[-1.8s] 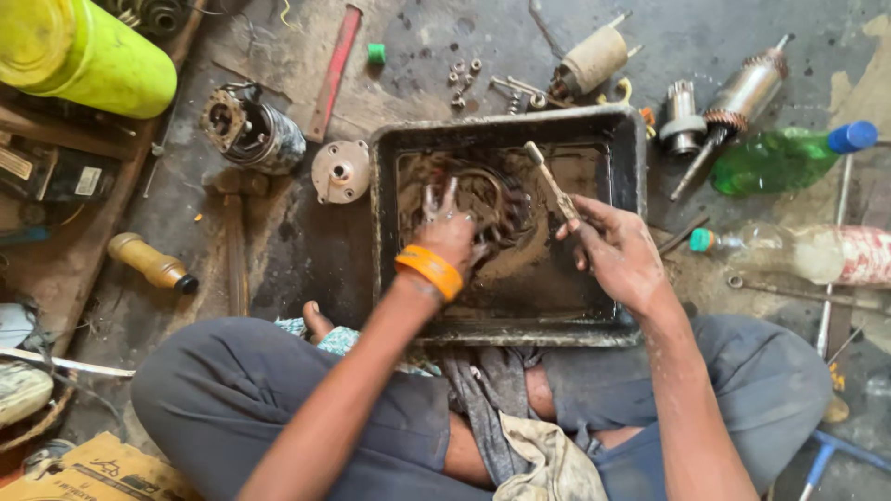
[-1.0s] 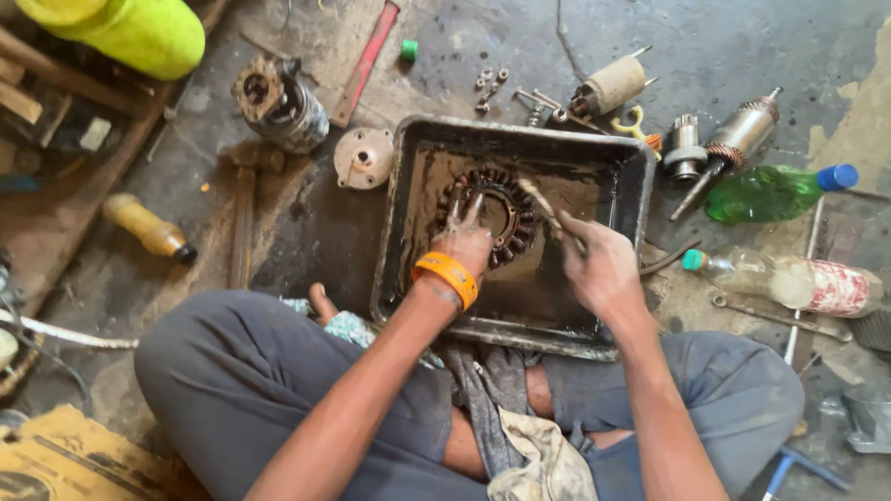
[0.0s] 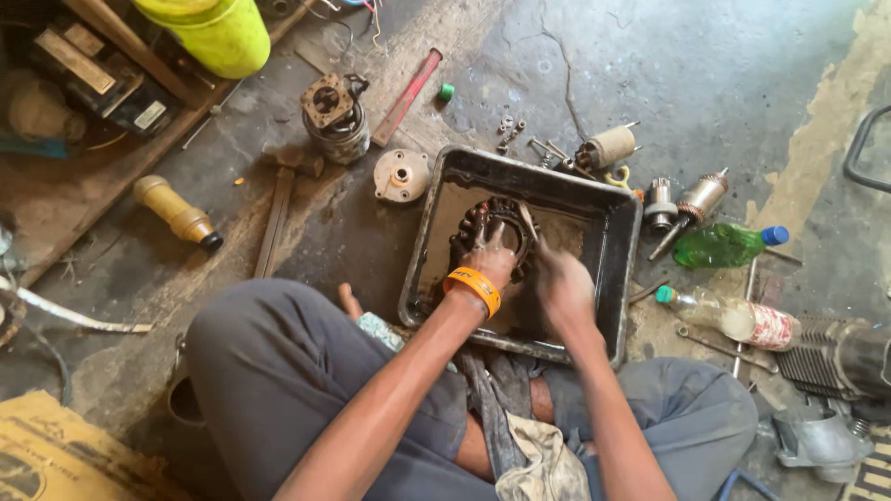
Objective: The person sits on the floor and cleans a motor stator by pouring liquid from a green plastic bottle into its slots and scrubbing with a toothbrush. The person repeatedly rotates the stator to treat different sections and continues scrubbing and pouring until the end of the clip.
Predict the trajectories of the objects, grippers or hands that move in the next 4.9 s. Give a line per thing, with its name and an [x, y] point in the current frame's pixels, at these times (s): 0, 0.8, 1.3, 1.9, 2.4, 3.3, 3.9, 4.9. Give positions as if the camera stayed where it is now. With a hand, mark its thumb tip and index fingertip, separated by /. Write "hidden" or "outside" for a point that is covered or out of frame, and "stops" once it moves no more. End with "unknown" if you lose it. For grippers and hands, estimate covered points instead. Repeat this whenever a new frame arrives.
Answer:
ring-shaped motor stator: [494, 239] [516, 238] [515, 238] [541, 270] [542, 280] [574, 269] [573, 259] [583, 251]
white toothbrush: [540, 245] [553, 305] [594, 358] stops
green plastic bottle with blue cap: [725, 245] [725, 245] [725, 245] [725, 245] [714, 279] [716, 174] [741, 190] [779, 214]
left hand: [500, 258]/[501, 261] [525, 264]/[519, 242] [527, 270]/[513, 251] [537, 250]/[546, 263] [537, 247]/[551, 266] [567, 250]/[587, 273] [592, 279]/[590, 281] [623, 294]/[599, 262]
right hand: [546, 268]/[541, 248] [578, 317]/[573, 292] [622, 399]/[631, 363] [742, 255]/[734, 243] [736, 288]/[726, 282] [687, 199]/[718, 173] [711, 207]/[753, 182] [739, 228]/[804, 202]

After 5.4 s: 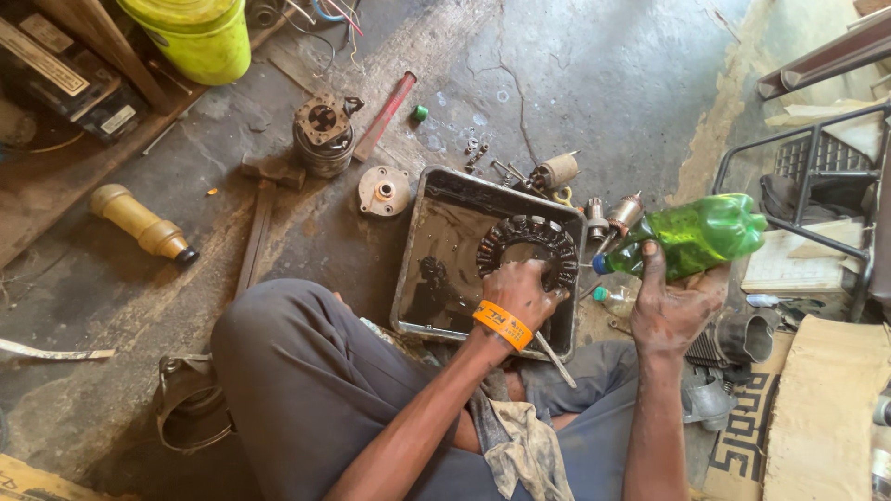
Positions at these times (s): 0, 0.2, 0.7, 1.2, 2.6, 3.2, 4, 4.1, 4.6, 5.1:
ring-shaped motor stator: [528, 259] [529, 259] [529, 249] [504, 252] [518, 276] [524, 282] [524, 287] [522, 287] [513, 284] [463, 281]
green plastic bottle with blue cap: [685, 238] [687, 240] [659, 237] [664, 258] [644, 235] [665, 244] [691, 257] [690, 260] [676, 252] [602, 278]
left hand: [563, 292]/[545, 270] [564, 296]/[547, 273] [561, 273]/[532, 256] [499, 229]/[501, 239] [501, 245]/[504, 262] [499, 241]/[499, 262] [498, 243]/[499, 265] [498, 242]/[499, 265] [495, 245]/[492, 268] [462, 237]/[453, 255]
right hand: [649, 245]/[700, 227] [650, 249]/[703, 232] [648, 241]/[644, 228] [656, 267]/[653, 245] [610, 238]/[657, 228] [631, 244]/[687, 237] [654, 256]/[708, 249] [650, 271]/[698, 262] [641, 251]/[681, 240] [615, 277]/[595, 275]

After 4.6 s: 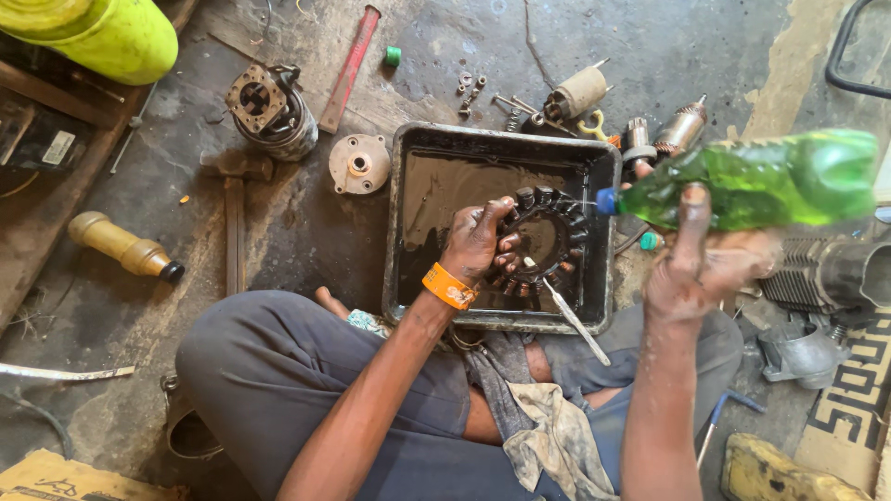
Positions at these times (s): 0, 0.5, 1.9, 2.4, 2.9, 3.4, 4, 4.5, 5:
ring-shaped motor stator: [536, 241] [487, 237] [466, 228] [476, 233] [477, 240] [476, 238] [484, 239] [483, 236] [483, 231]
white toothbrush: [569, 315] [569, 315] [548, 273] [522, 235] [514, 238] [513, 244] [527, 257] [521, 234] [531, 254]
green plastic bottle with blue cap: [745, 184] [658, 214] [704, 210] stops
left hand: [508, 198]/[510, 224] [479, 187]/[473, 209] [449, 207]/[438, 194] [457, 213]/[450, 213] [453, 215]/[447, 211] [458, 212]/[448, 210] [463, 212]/[454, 209] stops
right hand: [691, 189]/[755, 163] [674, 211]/[650, 209] [554, 276]/[547, 259] [525, 233]/[520, 217] [530, 251]/[514, 226] [528, 261]/[513, 228] [536, 266]/[526, 240] [541, 269]/[532, 236] [544, 275]/[535, 261]

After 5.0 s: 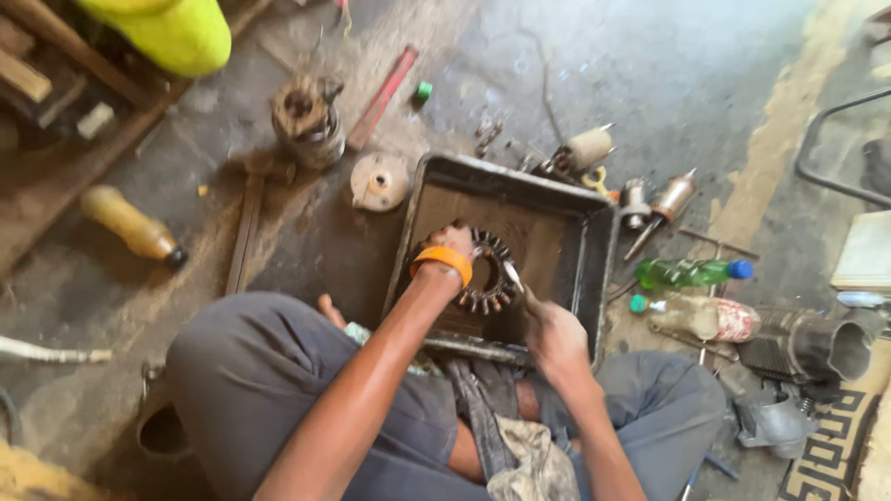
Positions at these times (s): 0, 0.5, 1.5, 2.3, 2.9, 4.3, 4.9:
ring-shaped motor stator: [479, 271] [473, 267] [479, 264] [525, 256] [561, 244] [548, 245] [549, 244]
white toothbrush: [526, 296] [510, 271] [550, 338] stops
green plastic bottle with blue cap: [691, 273] [691, 273] [691, 273] [752, 266] [665, 253] [690, 226] [686, 210]
left hand: [461, 246]/[458, 243] [465, 247]/[451, 233] [500, 243]/[464, 228] [551, 256]/[523, 248] [562, 216]/[577, 231] [570, 277]/[560, 258] [572, 278]/[560, 258]
right hand: [533, 320]/[526, 306] [517, 296]/[511, 280] [707, 295]/[724, 286] [756, 263]/[783, 233] [673, 274]/[642, 224] [694, 254]/[651, 199] [693, 242]/[649, 187]

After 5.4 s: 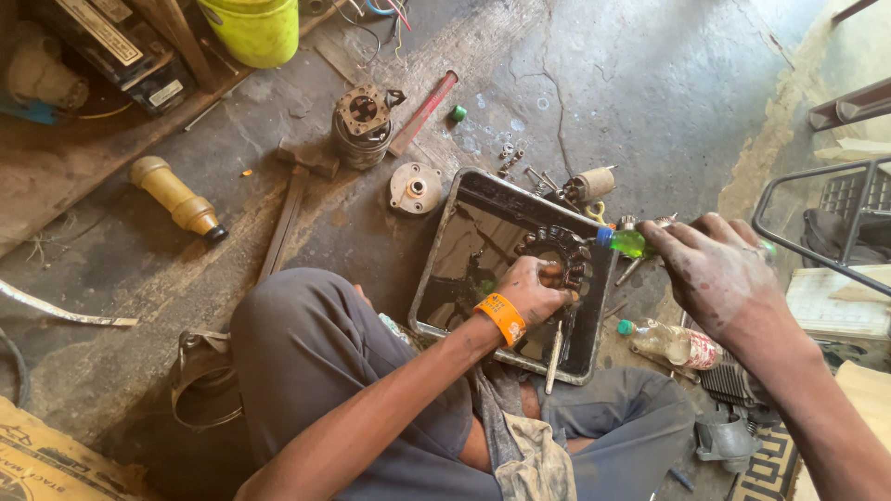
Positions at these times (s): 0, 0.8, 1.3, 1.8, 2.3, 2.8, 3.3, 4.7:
ring-shaped motor stator: [551, 267] [542, 260] [525, 259] [514, 250] [498, 255] [498, 264] [516, 250] [502, 243]
green plastic bottle with blue cap: [677, 246] [668, 293] [641, 309] [634, 326] [590, 335] [597, 381] [628, 341] [645, 332]
left hand: [574, 296]/[555, 273] [551, 240]/[550, 245] [543, 248]/[532, 250] [545, 245]/[519, 250] [509, 230]/[502, 240] [478, 224]/[494, 239] [504, 220]/[516, 235] [485, 213]/[499, 224]
right hand: [678, 269]/[645, 221] [661, 285]/[652, 244] [632, 309]/[622, 274] [622, 325]/[619, 289] [594, 333]/[591, 299] [589, 378]/[596, 343] [623, 349]/[598, 296] [644, 327]/[622, 292]

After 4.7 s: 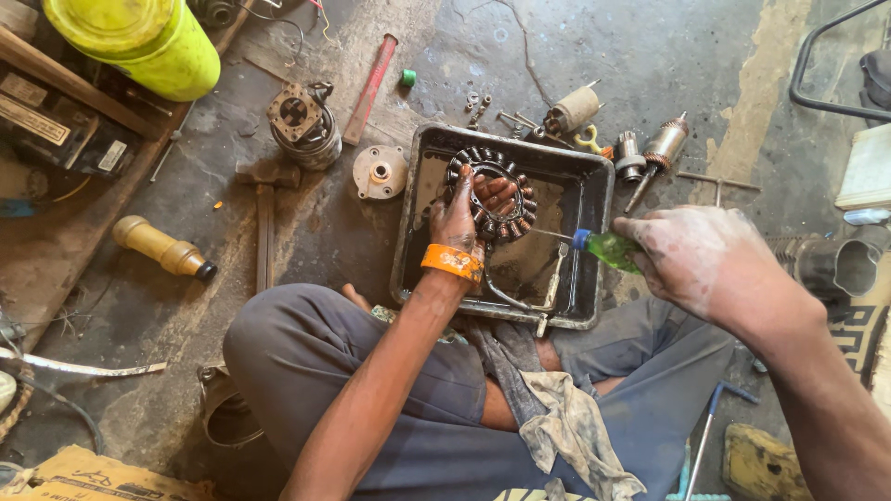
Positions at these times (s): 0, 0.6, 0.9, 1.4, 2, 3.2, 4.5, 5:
ring-shaped motor stator: [490, 196] [502, 197] [508, 203] [514, 207] [525, 214] [532, 222] [536, 206] [566, 203]
green plastic bottle with blue cap: [647, 259] [653, 250] [656, 244] [659, 223] [665, 217] [654, 214] [577, 244] [588, 254]
left hand: [464, 171]/[483, 177] [477, 169]/[497, 181] [480, 169]/[505, 186] [491, 172]/[510, 192] [508, 182]/[522, 203] [523, 191]/[534, 206] [574, 238]/[560, 208] [595, 252]/[571, 190]
right hand: [649, 252]/[620, 218] [656, 246]/[627, 208] [655, 246]/[631, 205] [658, 222]/[634, 187] [661, 217]/[638, 180] [651, 211]/[624, 174] [587, 240]/[585, 212] [662, 240]/[614, 242]

